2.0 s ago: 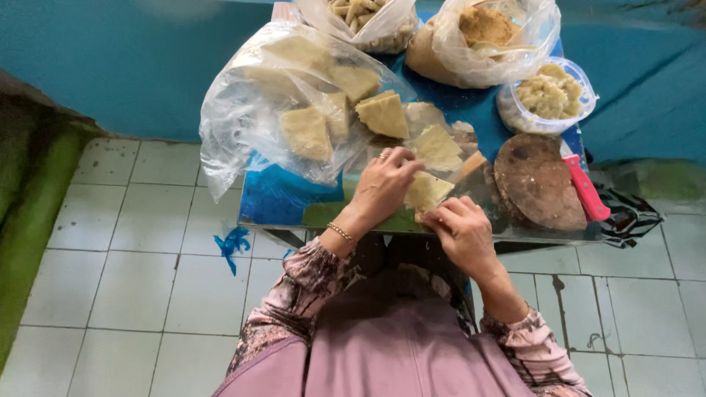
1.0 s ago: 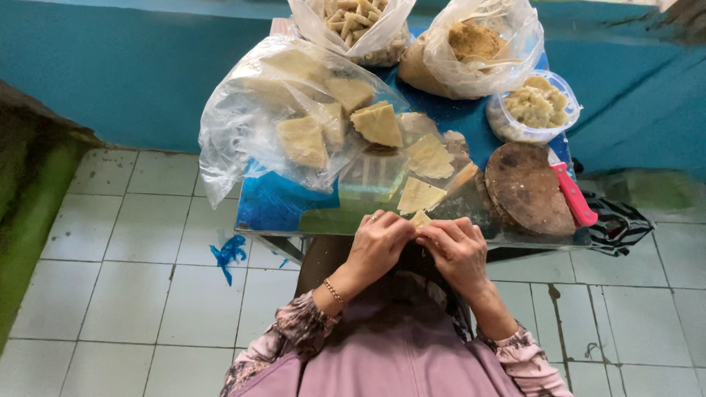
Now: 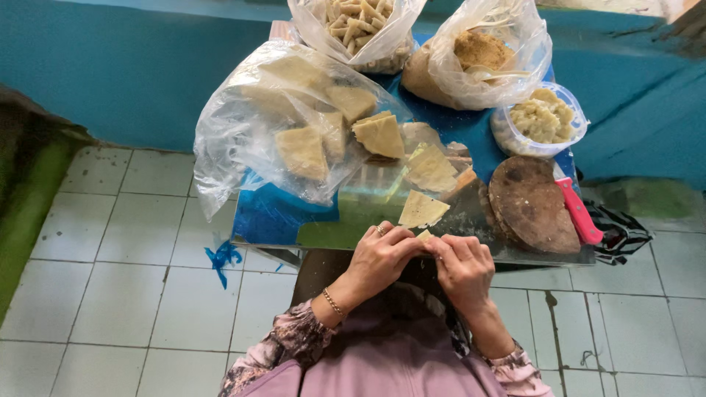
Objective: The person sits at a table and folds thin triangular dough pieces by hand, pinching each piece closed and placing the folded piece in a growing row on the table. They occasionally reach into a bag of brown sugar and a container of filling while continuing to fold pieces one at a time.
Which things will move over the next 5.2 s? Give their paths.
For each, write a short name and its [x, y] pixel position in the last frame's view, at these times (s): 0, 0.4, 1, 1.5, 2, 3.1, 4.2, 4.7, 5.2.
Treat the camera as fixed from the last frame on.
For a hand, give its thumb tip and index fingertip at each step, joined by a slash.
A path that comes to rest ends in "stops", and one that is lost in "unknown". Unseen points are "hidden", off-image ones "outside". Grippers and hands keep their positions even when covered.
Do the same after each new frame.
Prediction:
small white plastic spoon: [490, 75] [490, 75] [490, 75] [490, 75] [490, 75] [490, 75] [510, 77] [438, 209] [431, 221]
left hand: [418, 252]/[423, 246] [414, 247]/[422, 233] [415, 219]/[409, 219] [422, 251]/[419, 237] [411, 242]/[405, 237] [405, 232]/[405, 221] [409, 237]/[411, 216] [406, 231]/[415, 210] [407, 240]/[416, 226]
right hand: [437, 248]/[432, 239] [420, 255]/[432, 226] [434, 224]/[435, 215] [476, 60]/[485, 30] [527, 149]/[525, 135] [430, 233]/[412, 205] [519, 78]/[522, 77] [454, 211]/[452, 203] [454, 228]/[441, 211]

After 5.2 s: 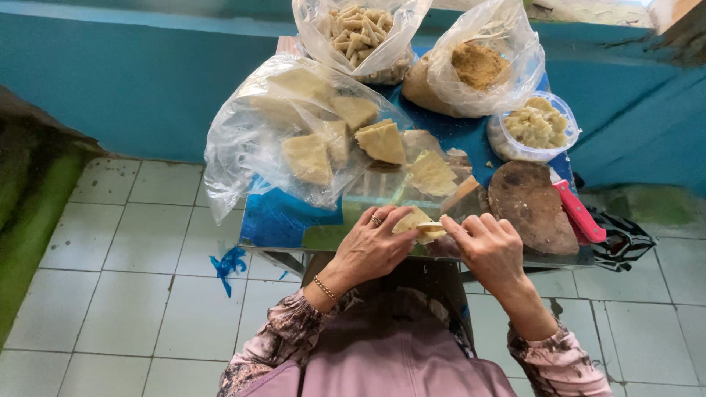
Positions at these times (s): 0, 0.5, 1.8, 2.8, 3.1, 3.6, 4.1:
small white plastic spoon: [432, 226] [444, 214] [477, 74] stops
left hand: [409, 245]/[418, 231] [397, 240]/[400, 227] [411, 231]/[402, 224] [411, 233]/[407, 231] [410, 223]/[407, 220] [417, 240]/[413, 238] [422, 237]/[415, 232]
right hand: [456, 234]/[443, 216] [469, 225]/[460, 207] [435, 235]/[444, 229] [424, 238]/[421, 229] [421, 228]/[422, 221] [423, 234]/[425, 231] [426, 229]/[428, 225]

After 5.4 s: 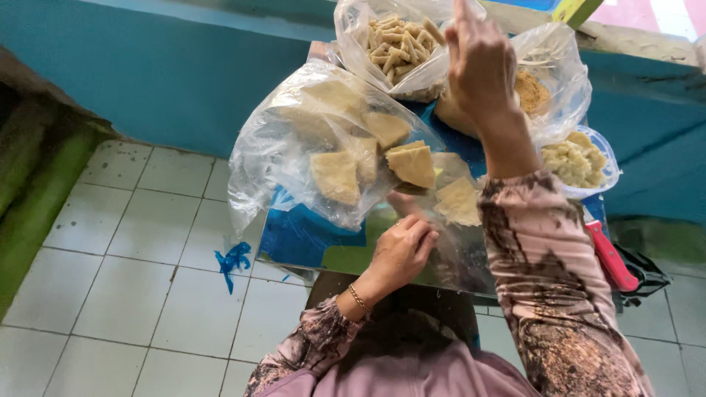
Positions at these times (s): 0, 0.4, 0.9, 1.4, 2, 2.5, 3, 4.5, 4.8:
small white plastic spoon: [514, 100] [514, 100] [514, 100] [514, 100] [514, 100] [514, 100] [514, 100] [514, 103] [528, 90]
left hand: [435, 235]/[430, 235] [432, 236]/[433, 235] [442, 234]/[446, 208] [435, 227]/[442, 203] [436, 229]/[445, 206] [438, 227]/[446, 205] [439, 232]/[449, 208] [438, 240]/[445, 217] [438, 242]/[445, 217]
right hand: [451, 28]/outside [450, 224]/[457, 217] [539, 177]/[557, 163] [534, 176]/[559, 167] [491, 193]/[474, 187] [480, 182]/[463, 170] [569, 170]/[566, 168] [516, 106]/[533, 108] [528, 85]/[532, 91]

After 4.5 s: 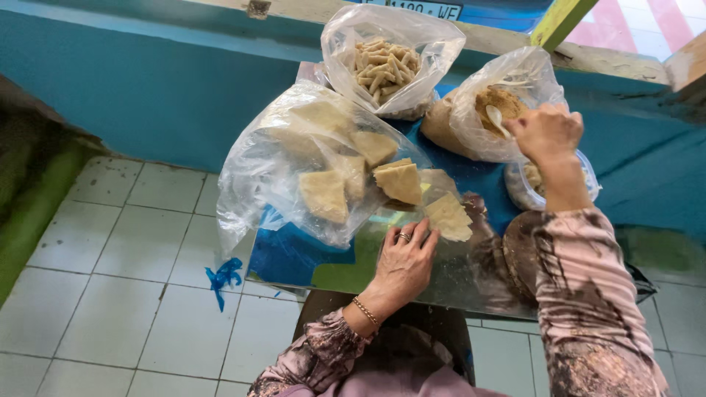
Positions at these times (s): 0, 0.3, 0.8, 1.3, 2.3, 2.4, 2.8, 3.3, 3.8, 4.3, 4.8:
small white plastic spoon: [498, 119] [511, 107] [523, 125] [464, 214] [497, 164] [513, 127] [491, 121] stops
left hand: [429, 254]/[435, 230] [428, 256]/[435, 231] [425, 254]/[432, 231] [423, 228]/[437, 209] [413, 220]/[412, 217] [416, 220]/[412, 217] [422, 210]/[416, 210] [429, 213]/[428, 210] [425, 220]/[429, 218] [431, 213]/[427, 210] [438, 207]/[432, 205]
right hand: [500, 121]/[517, 123] [511, 102]/[515, 108] [538, 115]/[536, 114] [478, 209]/[474, 205] [518, 164]/[514, 159] [536, 121]/[531, 120] [489, 143]/[495, 134] [451, 219]/[458, 219] [443, 231]/[446, 211] [443, 221]/[434, 207] [440, 207]/[434, 199]

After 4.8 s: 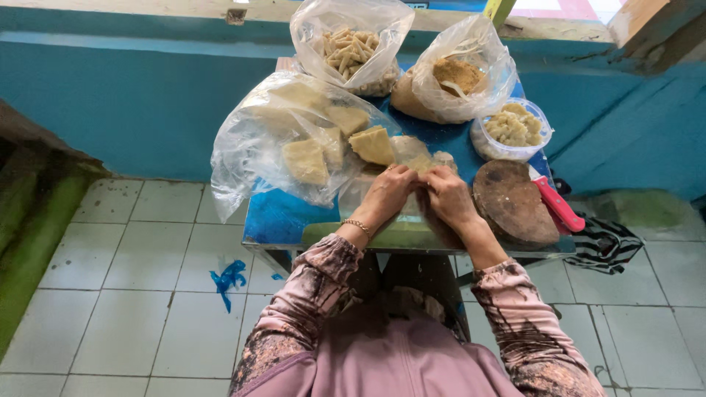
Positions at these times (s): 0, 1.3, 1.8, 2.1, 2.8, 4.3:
thin triangular dough piece: [421, 176] [421, 214] [425, 216] [424, 217] [423, 201] hidden
small white plastic spoon: [453, 87] [453, 87] [453, 87] [453, 87] [453, 87] [460, 150]
left hand: [421, 181]/[415, 181] [413, 219]/[410, 214] [421, 228]/[419, 228] [419, 217]/[415, 216] [405, 212]/[409, 211] [397, 219]/[408, 201]
right hand: [423, 181]/[416, 174] [426, 238]/[423, 228] [429, 229]/[432, 224] [429, 231]/[430, 226] [433, 213]/[428, 197] [481, 151]/[478, 149]

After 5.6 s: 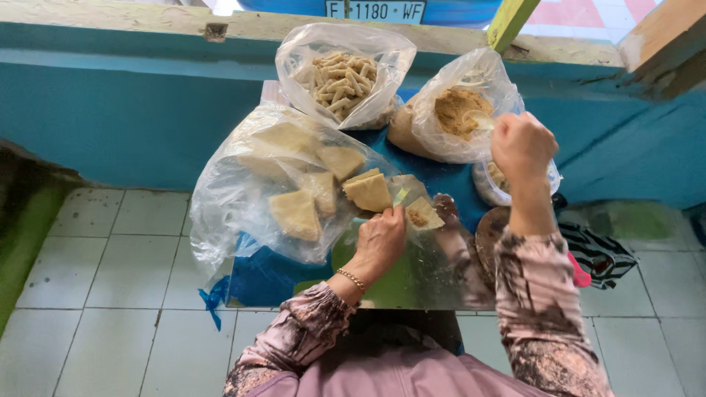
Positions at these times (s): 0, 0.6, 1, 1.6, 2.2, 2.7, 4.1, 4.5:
thin triangular dough piece: [422, 215] [423, 214] [422, 212] [418, 213] [420, 211] [416, 213] [421, 204] [418, 240]
small white plastic spoon: [482, 121] [456, 122] stops
left hand: [396, 223]/[396, 218] [399, 226]/[409, 215] [408, 227]/[418, 217] [396, 222]/[397, 212] [413, 215]/[408, 212] [402, 219]/[402, 207] [406, 215]/[416, 207] [408, 245]/[408, 243]
right hand: [499, 116]/[501, 126] [442, 223]/[445, 214] [436, 221]/[441, 214] [432, 217]/[435, 212] [425, 220]/[431, 205] [426, 222]/[429, 209] [425, 216]/[425, 212] [420, 246]/[424, 242]

